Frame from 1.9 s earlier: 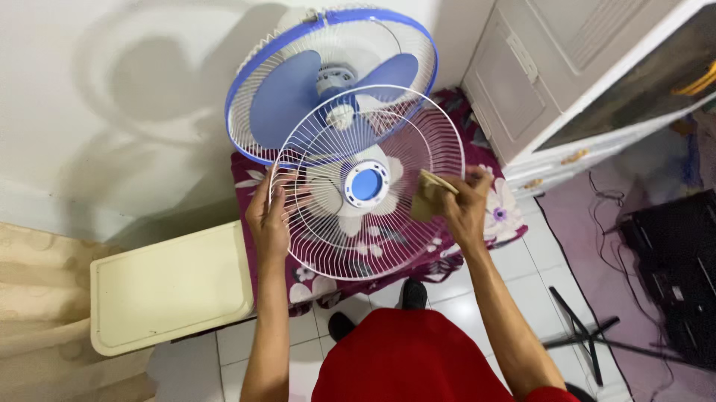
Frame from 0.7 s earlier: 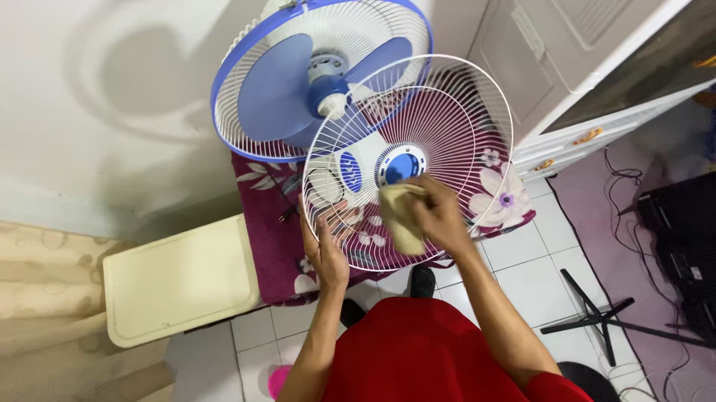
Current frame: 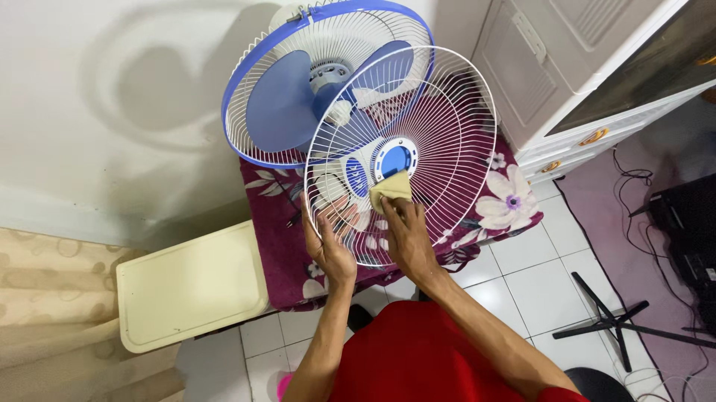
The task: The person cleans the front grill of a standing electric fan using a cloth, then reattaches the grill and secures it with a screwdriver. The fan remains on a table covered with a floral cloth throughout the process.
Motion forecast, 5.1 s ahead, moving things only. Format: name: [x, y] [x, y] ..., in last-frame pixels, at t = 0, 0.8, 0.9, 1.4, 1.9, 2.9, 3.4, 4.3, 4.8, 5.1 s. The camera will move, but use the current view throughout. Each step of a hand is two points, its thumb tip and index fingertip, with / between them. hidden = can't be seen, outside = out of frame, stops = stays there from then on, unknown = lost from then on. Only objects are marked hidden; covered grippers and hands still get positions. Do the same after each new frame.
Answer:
white wire fan grill with blue center cap: [397, 159] [415, 172] [410, 170] [391, 181] [389, 169] [401, 192] [404, 195] [393, 186] [381, 186] [381, 188]
folded yellowish cleaning cloth: [390, 192] [392, 162] [364, 170] [447, 147] [406, 212] [404, 130] [410, 142] [343, 189] [379, 144] [363, 195]
left hand: [320, 218]/[306, 194] [328, 218]/[317, 190] [329, 218]/[318, 190] [306, 223]/[302, 198] [307, 220]/[299, 195] [318, 217]/[313, 192] [319, 216]/[314, 192] [310, 214]/[304, 189] [296, 211]/[292, 185] [298, 210]/[292, 184]
right hand: [393, 225]/[384, 201] [395, 178]/[400, 137] [372, 193]/[366, 161] [445, 162]/[448, 135] [407, 224]/[405, 203] [411, 151]/[409, 125] [417, 153]/[415, 131] [354, 209]/[338, 189] [382, 161]/[378, 134] [375, 223]/[354, 209]

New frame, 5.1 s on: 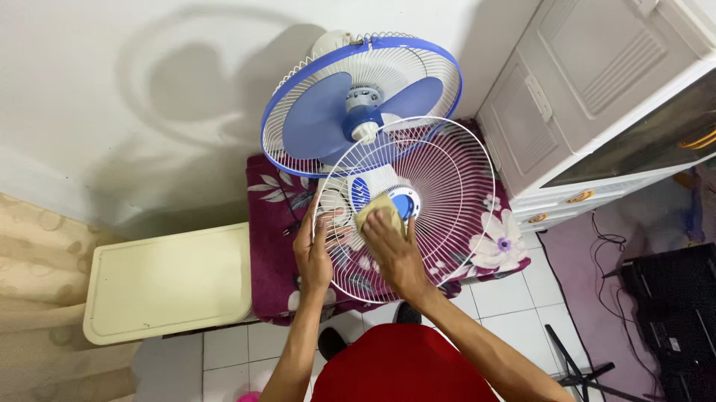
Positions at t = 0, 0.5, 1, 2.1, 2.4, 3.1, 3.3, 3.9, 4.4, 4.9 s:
white wire fan grill with blue center cap: [402, 208] [387, 209] [389, 199] [396, 208] [401, 203] [392, 197] [392, 204] [410, 199] stops
folded yellowish cleaning cloth: [377, 213] [437, 208] [408, 232] [405, 250] [402, 234] [416, 234] [427, 248] [361, 270] [372, 267] [353, 230]
left hand: [320, 218]/[316, 192] [303, 226]/[300, 202] [306, 226]/[302, 201] [313, 225]/[311, 200] [317, 224]/[313, 199] [305, 223]/[304, 199] [305, 222]/[303, 201] [329, 222]/[324, 199] [332, 220]/[326, 197] [335, 222]/[331, 198]
right hand: [384, 241]/[368, 225] [447, 216]/[442, 200] [410, 254]/[396, 238] [405, 260]/[397, 246] [406, 250]/[399, 236] [410, 259]/[407, 241] [435, 256]/[420, 240] [365, 279]/[357, 259] [379, 276]/[371, 247] [362, 253]/[354, 218]

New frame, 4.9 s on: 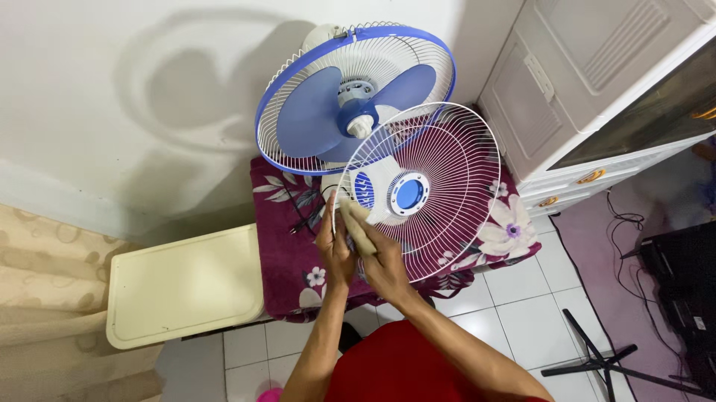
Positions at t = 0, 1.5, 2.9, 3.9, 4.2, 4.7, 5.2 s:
white wire fan grill with blue center cap: [413, 193] [424, 208] [397, 225] [413, 223] [404, 223] [399, 220] [393, 221]
folded yellowish cleaning cloth: [357, 224] [395, 153] [431, 138] [387, 169] [406, 193] [417, 205] [437, 170]
left hand: [338, 218]/[333, 194] [332, 220]/[330, 197] [332, 188]/[336, 167] [335, 212]/[335, 193] [335, 214]/[332, 192] [318, 220]/[318, 203] [305, 223]/[302, 208]
right hand: [366, 247]/[357, 212] [392, 179]/[382, 161] [444, 153]/[440, 128] [391, 204]/[373, 181] [414, 208]/[403, 185] [426, 208]/[412, 199] [460, 167]/[454, 150]

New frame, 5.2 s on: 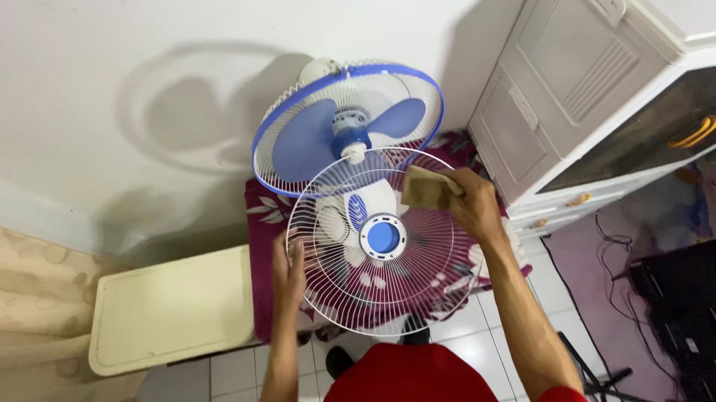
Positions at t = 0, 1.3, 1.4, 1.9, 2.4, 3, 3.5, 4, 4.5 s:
white wire fan grill with blue center cap: [384, 238] [383, 237] [385, 233] [414, 223] [403, 212] [418, 211] [398, 203] [403, 208] [372, 226]
folded yellowish cleaning cloth: [426, 189] [419, 218] [455, 195] [391, 195] [405, 266] [411, 192] [419, 226] [397, 267] [442, 244]
left hand: [298, 241]/[295, 226] [305, 238]/[302, 221] [306, 237]/[304, 219] [332, 231]/[329, 214] [324, 228]/[319, 211] [336, 226]/[332, 207] [323, 229]/[318, 210] [324, 229]/[319, 209] [308, 239]/[304, 223]
right hand: [447, 186]/[441, 170] [439, 228]/[429, 210] [461, 215]/[469, 193] [389, 223]/[380, 201] [423, 283]/[393, 279] [408, 220]/[402, 201] [419, 256]/[417, 225] [412, 265]/[403, 259] [460, 238]/[457, 231]

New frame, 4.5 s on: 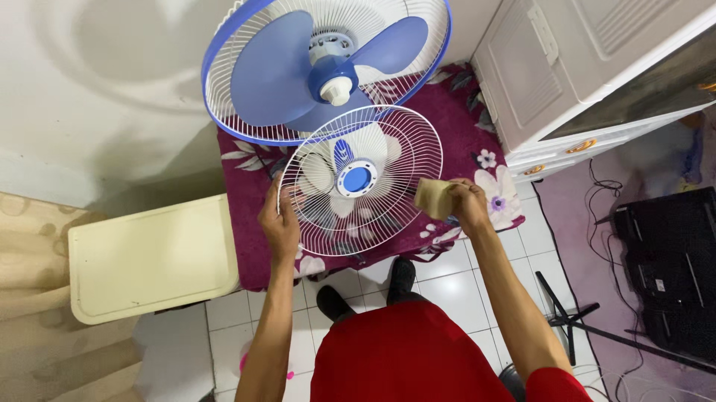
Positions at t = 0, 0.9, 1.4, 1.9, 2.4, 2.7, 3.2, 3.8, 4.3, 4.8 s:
white wire fan grill with blue center cap: [358, 180] [370, 171] [386, 179] [411, 236] [373, 209] [360, 224] [349, 194] [355, 191] stops
folded yellowish cleaning cloth: [434, 198] [433, 196] [433, 196] [433, 196] [433, 196] [433, 196] [433, 196] [433, 196] [431, 197] [388, 171]
left hand: [285, 192]/[281, 175] [288, 193]/[283, 176] [277, 177]/[275, 155] [205, 266]/[260, 197] [284, 238]/[257, 212] [289, 225]/[274, 211] [308, 218]/[286, 200] [315, 208]/[286, 189] [314, 207]/[289, 190] [324, 201]/[294, 184]
right hand: [454, 192]/[451, 185] [443, 186]/[458, 153] [463, 189]/[480, 158] [505, 216]/[521, 161] [448, 195]/[473, 158] [424, 214]/[434, 208] [399, 205]/[403, 211] [399, 214]/[404, 227] [435, 201]/[445, 185] [382, 188]/[384, 169]

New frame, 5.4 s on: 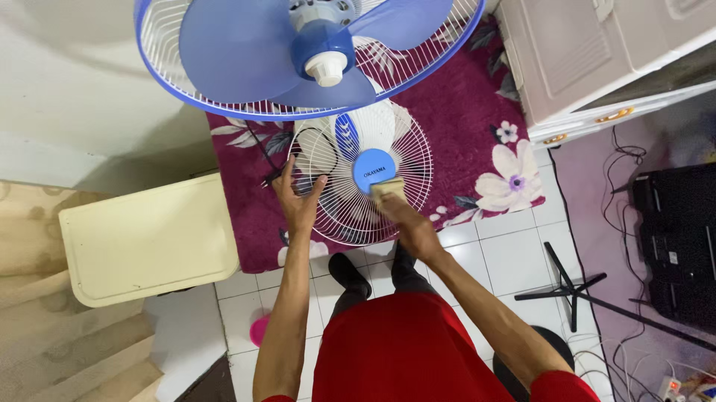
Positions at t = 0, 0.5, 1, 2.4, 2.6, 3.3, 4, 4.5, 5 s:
white wire fan grill with blue center cap: [367, 171] [366, 174] [368, 174] [363, 177] [363, 177] [365, 181] [364, 180] [364, 183] [371, 200]
folded yellowish cleaning cloth: [388, 193] [370, 160] [405, 131] [383, 200] [402, 177] [419, 175] [397, 160] [364, 196] [452, 164]
left hand: [328, 181]/[294, 158] [326, 180]/[293, 157] [326, 178]/[293, 156] [313, 176]/[290, 160] [312, 177]/[290, 161] [314, 179]/[292, 164] [313, 177]/[292, 162] [312, 178]/[291, 163] [281, 184]/[289, 203]
right hand: [400, 215]/[383, 205] [360, 179]/[354, 160] [399, 163]/[398, 137] [388, 221]/[382, 201] [411, 191]/[408, 167] [429, 183]/[430, 164] [403, 178]/[402, 158] [372, 225]/[356, 211] [463, 175]/[459, 155]

